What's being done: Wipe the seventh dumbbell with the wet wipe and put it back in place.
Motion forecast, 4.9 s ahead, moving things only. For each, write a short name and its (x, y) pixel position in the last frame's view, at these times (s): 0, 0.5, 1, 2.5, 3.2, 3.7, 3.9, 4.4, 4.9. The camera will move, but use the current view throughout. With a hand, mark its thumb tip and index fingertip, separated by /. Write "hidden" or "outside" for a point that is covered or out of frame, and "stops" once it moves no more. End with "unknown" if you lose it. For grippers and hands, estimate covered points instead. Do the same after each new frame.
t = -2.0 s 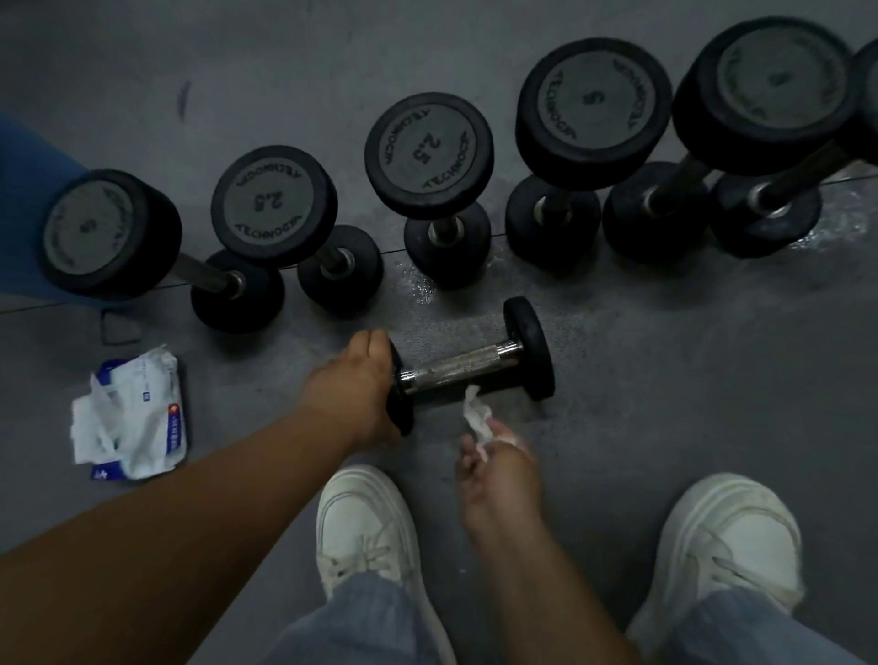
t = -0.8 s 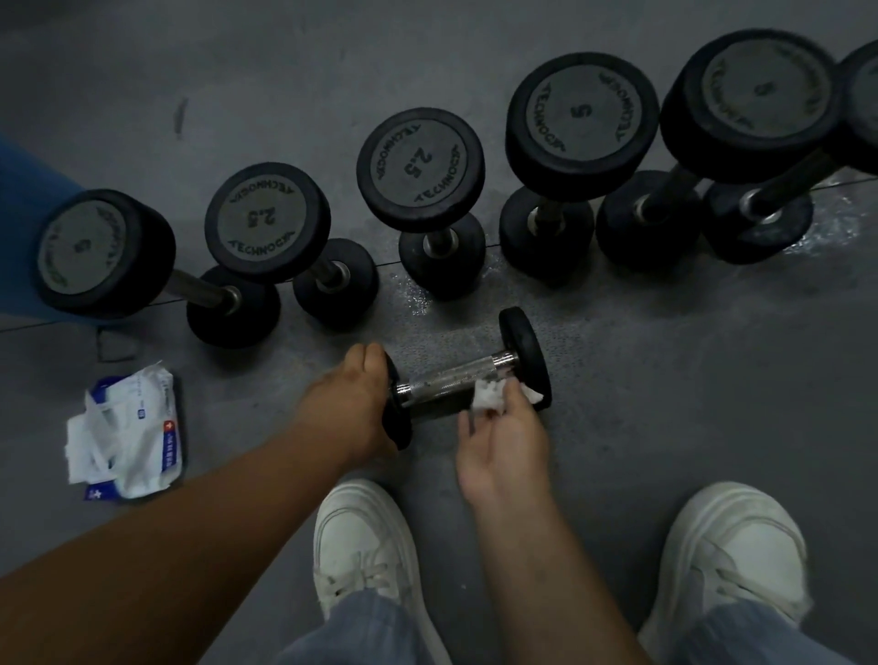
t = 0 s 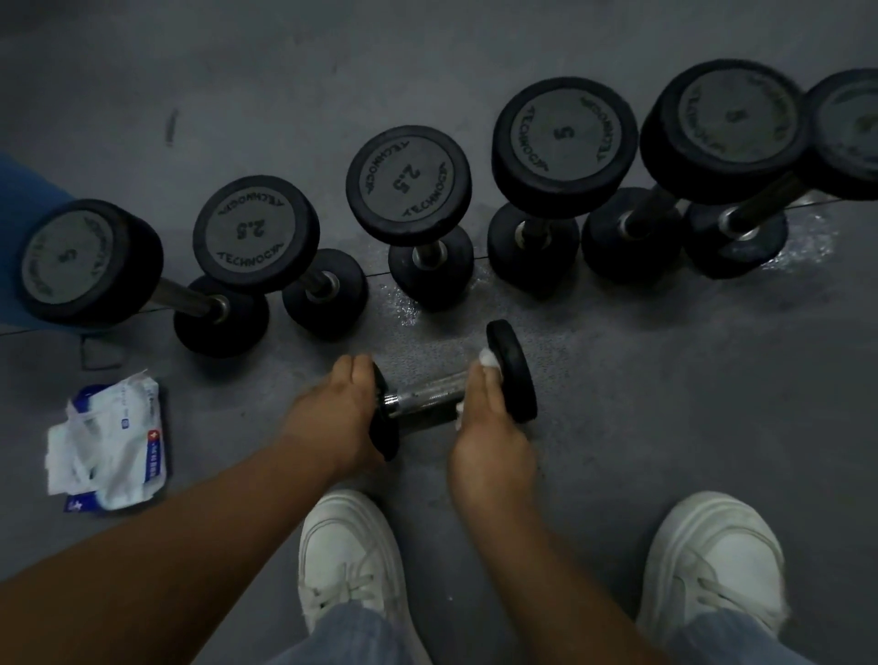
small black dumbbell with chrome handle: (439, 392) (442, 387) (438, 389) (452, 469) (436, 451) (410, 333) (412, 343) (447, 452) (466, 537)
crumpled white wet wipe: (486, 363) (474, 402) (478, 357) (441, 438) (417, 426) (387, 316) (435, 317) (473, 413) (500, 484)
left hand: (388, 453)/(369, 363) (385, 455)/(369, 363) (384, 456)/(370, 367) (405, 561)/(370, 442) (377, 483)/(350, 414) (367, 374)/(329, 297) (380, 379)/(340, 315) (417, 518)/(391, 408) (432, 625)/(417, 487)
right hand: (471, 412)/(478, 350) (485, 410)/(463, 386) (457, 422)/(462, 355) (447, 473)/(429, 452) (453, 459)/(428, 421) (406, 375)/(379, 322) (436, 369)/(422, 321) (480, 466)/(464, 402) (510, 526)/(507, 469)

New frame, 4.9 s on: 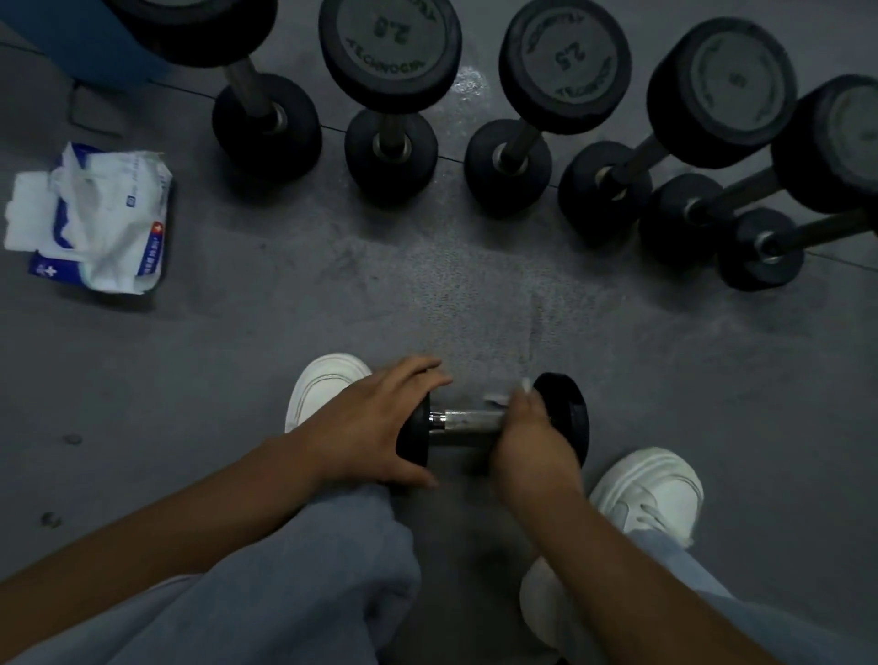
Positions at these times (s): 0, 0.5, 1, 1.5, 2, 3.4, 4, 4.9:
small black dumbbell with chrome handle: (488, 422) (495, 276) (497, 221) (496, 323) (489, 351) (493, 308) (496, 384) (492, 237)
crumpled white wet wipe: (516, 392) (463, 250) (480, 194) (461, 298) (482, 346) hidden hidden (521, 212)
left hand: (438, 485)/(449, 370) (442, 331)/(453, 219) (428, 277)/(443, 159) (446, 371)/(448, 262) (440, 407)/(453, 316) (429, 363)/(441, 270) (422, 451)/(453, 356) (443, 277)/(446, 168)
right hand: (517, 428)/(523, 383) (470, 302)/(462, 254) (484, 261)/(476, 202) (453, 356)/(445, 294) (501, 360)/(478, 327) (512, 305)/(506, 295) (465, 412)/(468, 353) (515, 232)/(503, 219)

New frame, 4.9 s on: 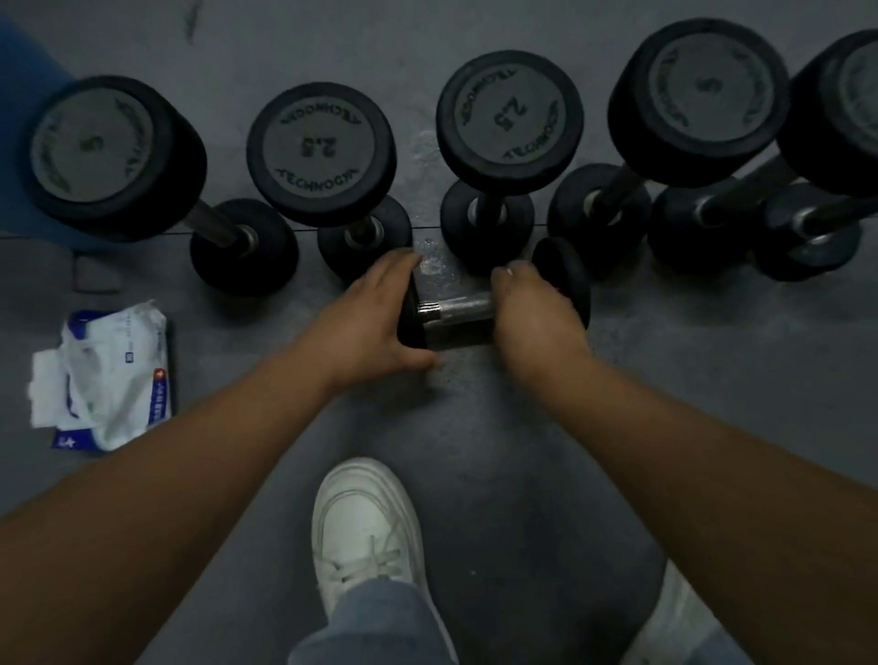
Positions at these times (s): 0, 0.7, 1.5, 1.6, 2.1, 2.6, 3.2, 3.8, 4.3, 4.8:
small black dumbbell with chrome handle: (480, 306) (521, 443) (499, 365) (494, 343) (488, 331) (514, 445) (516, 442) (490, 325) (505, 382) (528, 472)
crumpled white wet wipe: (505, 271) (496, 308) (486, 349) (493, 340) (524, 296) (516, 401) (531, 387) (468, 303) (463, 364) (469, 453)
left hand: (437, 361)/(416, 248) (457, 523)/(461, 402) (438, 439)/(430, 315) (441, 400)/(421, 285) (442, 393)/(428, 307) (456, 530)/(459, 416) (450, 484)/(435, 385) (442, 386)/(434, 284) (446, 449)/(445, 342) (469, 554)/(469, 428)
right hand: (503, 295)/(488, 282) (529, 444)/(513, 400) (489, 364)/(478, 348) (484, 348)/(468, 323) (502, 343)/(493, 296) (518, 429)/(499, 393) (512, 405)/(500, 383) (471, 325)/(458, 325) (460, 404)/(438, 392) (465, 479)/(451, 440)

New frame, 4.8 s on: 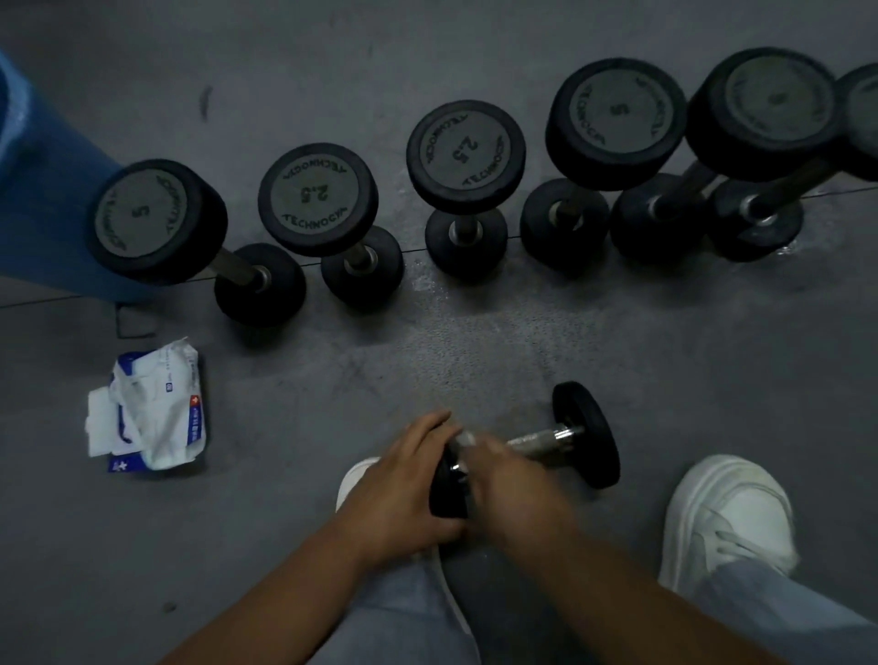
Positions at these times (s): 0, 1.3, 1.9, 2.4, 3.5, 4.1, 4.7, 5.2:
small black dumbbell with chrome handle: (517, 450) (481, 362) (517, 464) (484, 367) (473, 330) (483, 380) (515, 455) (484, 368)
crumpled white wet wipe: (465, 440) (442, 374) (476, 452) (441, 372) (471, 316) (457, 373) (470, 449) (493, 349)
left hand: (472, 528)/(462, 418) (448, 411)/(435, 340) (471, 548)/(469, 446) (455, 439)/(434, 341) (443, 389)/(416, 312) (448, 426)/(430, 349) (469, 527)/(455, 412) (450, 419)/(420, 348)
right hand: (463, 463)/(449, 431) (446, 390)/(433, 364) (476, 477)/(466, 448) (451, 390)/(436, 355) (462, 323)/(452, 312) (458, 395)/(447, 374) (491, 471)/(482, 446) (490, 373)/(477, 341)

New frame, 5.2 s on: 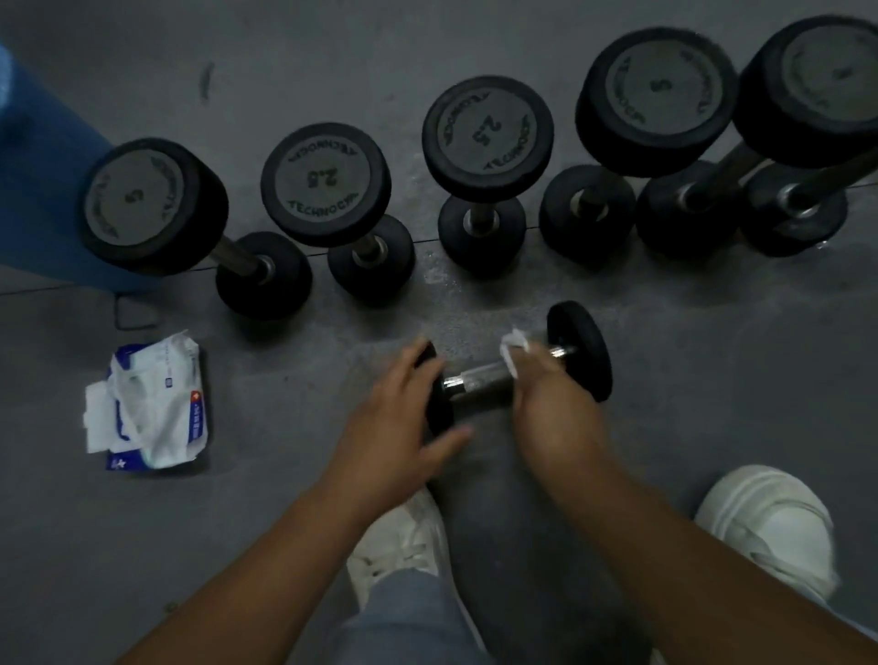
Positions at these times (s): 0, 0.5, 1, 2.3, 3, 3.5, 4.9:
small black dumbbell with chrome handle: (505, 370) (481, 304) (508, 379) (483, 312) (477, 278) (496, 327) (530, 418)
crumpled white wet wipe: (513, 348) (496, 287) (467, 372) (505, 314) (487, 262) (450, 322) (464, 409)
left hand: (468, 424)/(436, 346) (453, 353)/(414, 274) (475, 442)/(438, 330) (462, 397)/(409, 287) (434, 347)/(402, 241) (464, 391)/(436, 295) (484, 498)/(447, 371)
right hand: (510, 375)/(496, 340) (500, 289)/(488, 271) (478, 399)/(459, 362) (501, 337)/(493, 298) (493, 271)/(477, 260) (466, 361)/(452, 319) (479, 437)/(464, 412)

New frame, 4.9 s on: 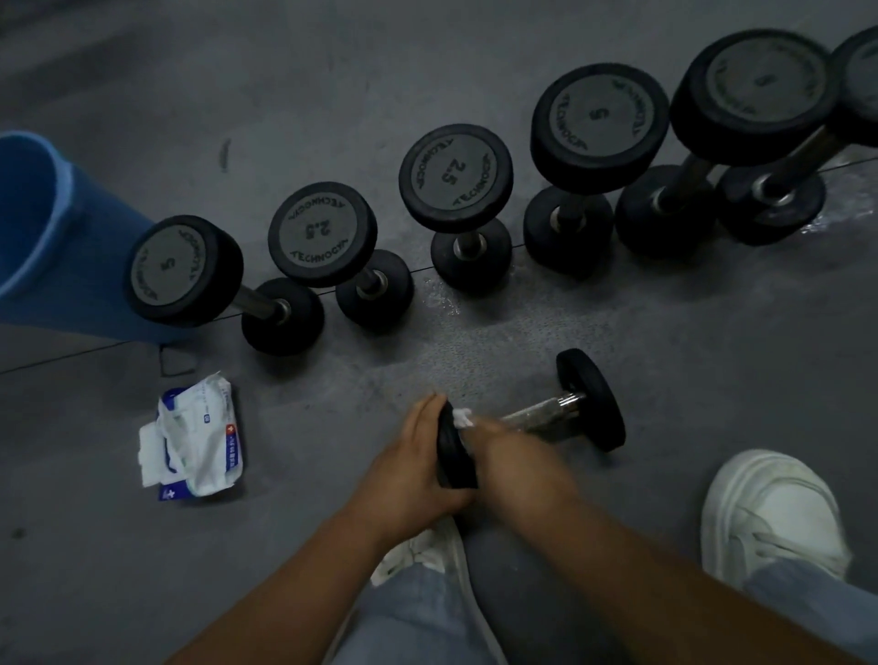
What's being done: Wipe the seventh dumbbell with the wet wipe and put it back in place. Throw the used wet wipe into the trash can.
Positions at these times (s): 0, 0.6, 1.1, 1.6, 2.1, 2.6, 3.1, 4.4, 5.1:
small black dumbbell with chrome handle: (521, 421) (491, 373) (469, 318) (472, 329) (511, 408) (521, 428) (480, 335) (522, 440) (565, 394)
crumpled white wet wipe: (462, 418) (516, 379) (475, 299) (471, 307) (488, 399) (502, 432) (447, 316) (492, 429) (628, 298)
left hand: (485, 498)/(442, 384) (477, 453)/(431, 359) (433, 346)/(390, 295) (452, 392)/(411, 316) (490, 492)/(456, 387) (482, 488)/(439, 395) (450, 382)/(405, 297) (497, 530)/(456, 404) (575, 460)/(568, 322)
right hand: (477, 442)/(463, 421) (528, 386)/(512, 384) (483, 306)/(469, 294) (462, 320)/(459, 306) (494, 414)/(491, 398) (524, 461)/(498, 411) (459, 337)/(446, 312) (500, 445)/(490, 433) (621, 304)/(642, 307)

